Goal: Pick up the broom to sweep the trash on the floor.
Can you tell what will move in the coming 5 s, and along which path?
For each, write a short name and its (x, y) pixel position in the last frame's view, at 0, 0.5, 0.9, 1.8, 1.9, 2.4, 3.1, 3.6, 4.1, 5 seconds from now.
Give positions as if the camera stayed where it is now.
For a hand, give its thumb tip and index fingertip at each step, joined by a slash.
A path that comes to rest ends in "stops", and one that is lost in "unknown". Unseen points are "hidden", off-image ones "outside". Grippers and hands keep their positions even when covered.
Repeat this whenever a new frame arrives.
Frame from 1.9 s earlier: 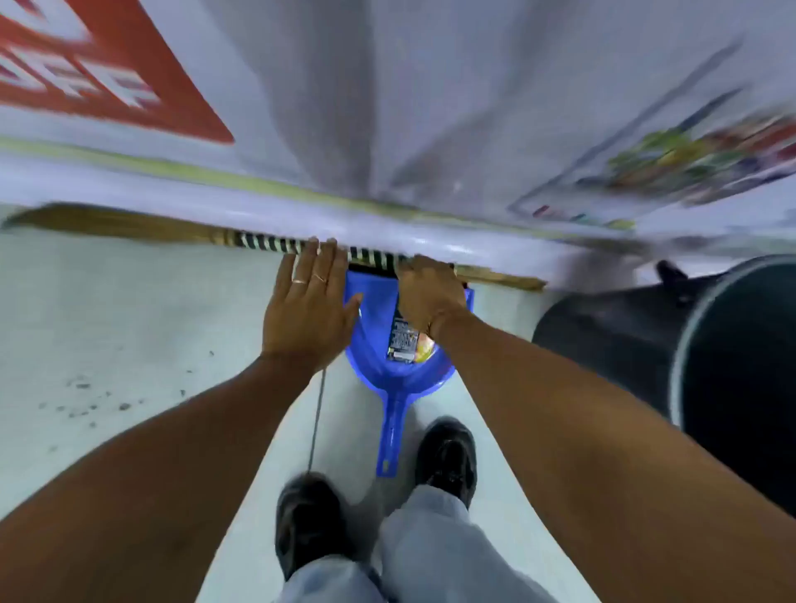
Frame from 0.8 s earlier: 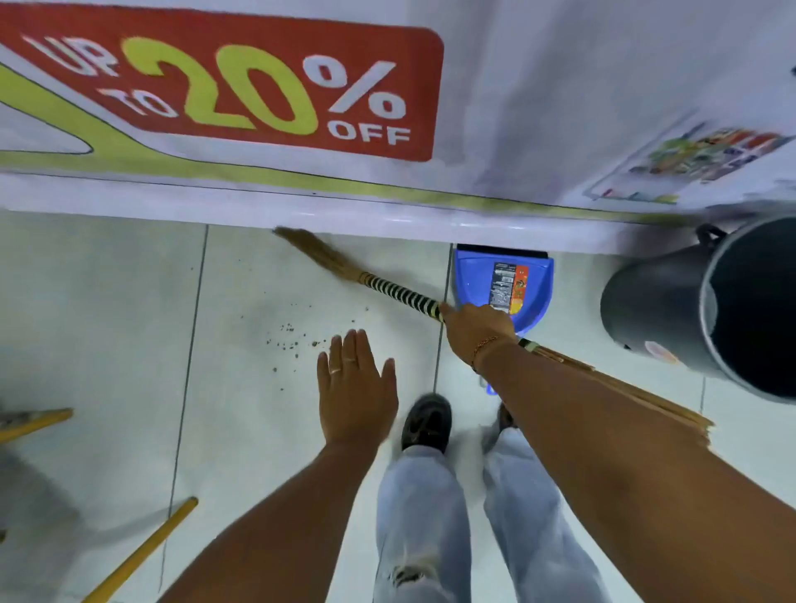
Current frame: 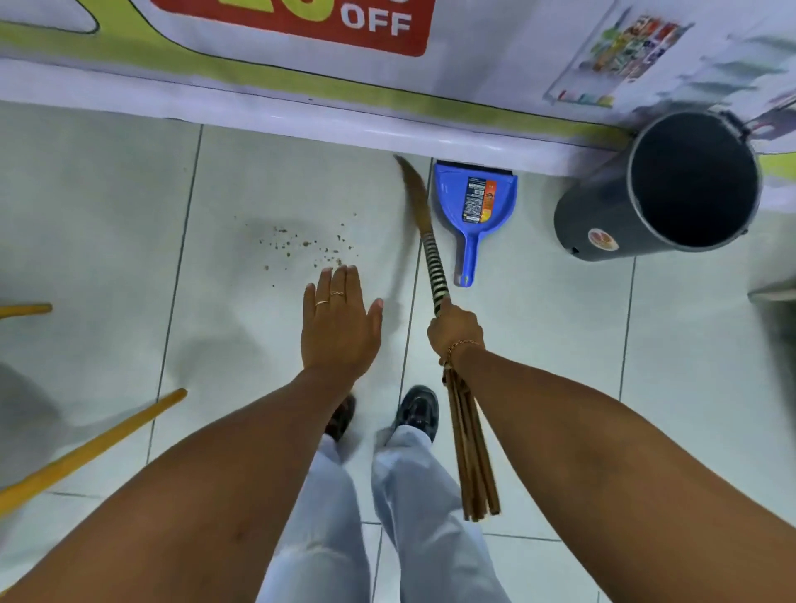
straw broom with striped handle: (440, 292) (317, 341) (355, 361) (237, 365) (247, 363) (334, 350) (300, 262) (293, 145) (325, 195) (320, 322)
small pile of brown crumbs: (305, 244) (305, 244) (305, 244) (258, 235) (256, 235) (256, 235) (256, 235) (256, 235) (249, 225) (158, 244)
left hand: (370, 304)/(342, 274) (255, 347)/(236, 317) (210, 356)/(197, 321) (175, 375)/(158, 341) (179, 380)/(161, 346) (191, 353)/(180, 325) (216, 251)/(192, 232) (246, 201)/(218, 191) (251, 206)/(224, 193) (154, 341)/(139, 315)
right hand: (433, 324)/(438, 307) (320, 369)/(327, 354) (344, 390)/(361, 373) (237, 392)/(249, 379) (244, 389)/(257, 370) (323, 368)/(326, 373) (309, 288)/(314, 271) (307, 156)/(307, 154) (351, 197)/(335, 196) (314, 345)/(327, 340)

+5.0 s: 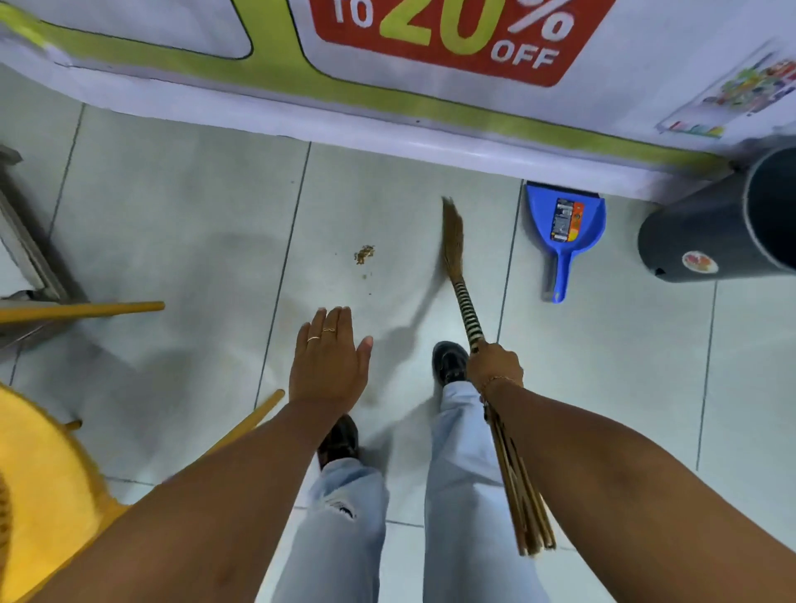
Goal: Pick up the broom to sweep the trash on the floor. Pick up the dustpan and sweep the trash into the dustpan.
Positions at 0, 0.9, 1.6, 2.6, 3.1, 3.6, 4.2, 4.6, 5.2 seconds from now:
straw broom with striped handle: (474, 332) (438, 370) (379, 426) (667, 298) (652, 264) (616, 269) (612, 254) (454, 263) (378, 264)
blue plastic dustpan: (565, 225) (565, 225) (565, 225) (565, 225) (558, 222) (546, 224) (518, 209) (361, 233) (324, 312)
small pile of brown crumbs: (363, 255) (343, 288) (344, 282) (344, 282) (344, 282) (344, 282) (344, 282) hidden hidden
left hand: (360, 344)/(336, 319) (340, 378)/(322, 345) (336, 388)/(316, 354) (607, 274)/(576, 254) (605, 260)/(576, 256) (573, 272)/(558, 265) (561, 281)/(531, 269) (388, 316)/(359, 304) (339, 368)/(318, 364)
right hand: (473, 354)/(476, 350) (463, 398)/(448, 374) (384, 455)/(386, 446) (666, 318)/(650, 332) (650, 294)/(644, 307) (611, 313)/(610, 314) (616, 291)/(619, 299) (464, 288)/(477, 288) (394, 288)/(401, 278)

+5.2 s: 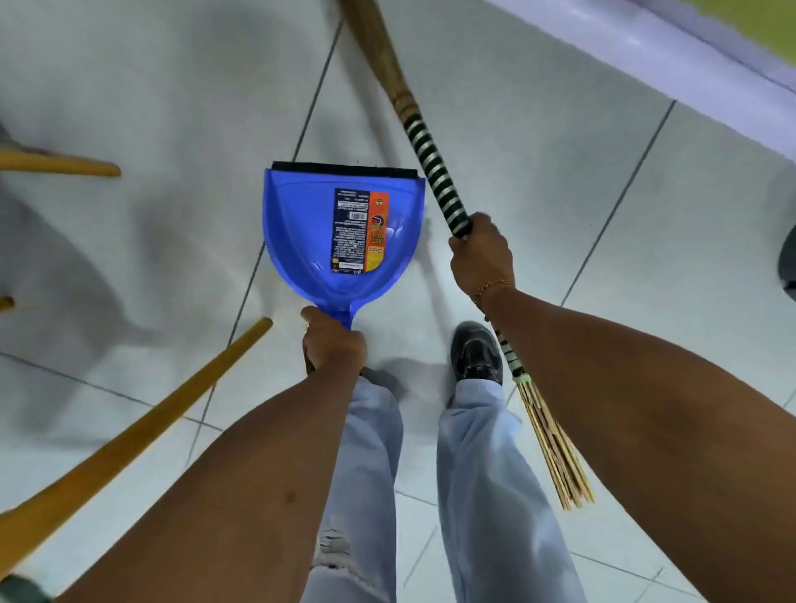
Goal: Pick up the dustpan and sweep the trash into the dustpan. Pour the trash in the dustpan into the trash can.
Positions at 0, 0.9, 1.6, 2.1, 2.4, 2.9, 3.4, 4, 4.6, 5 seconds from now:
straw broom with striped handle: (443, 190) (482, 235) (484, 288) (581, 254) outside outside outside outside outside (700, 7)
blue plastic dustpan: (342, 239) (347, 258) (349, 263) (354, 226) (487, 142) outside outside outside (604, 157) (599, 156)
small pile of brown crumbs: hidden (364, 202) (336, 260) (327, 210) (436, 117) outside hidden hidden hidden hidden
left hand: (352, 334)/(323, 321) (342, 333)/(311, 308) (349, 337)/(317, 311) (389, 333)/(354, 319) (543, 318)/(497, 285) outside outside outside (577, 209)/(582, 200) (570, 191)/(563, 176)
right hand: (459, 238)/(471, 222) (526, 256)/(514, 228) (533, 314)/(519, 282) (564, 308)/(585, 258) (769, 334)/outside outside outside outside outside (713, 46)/(698, 37)

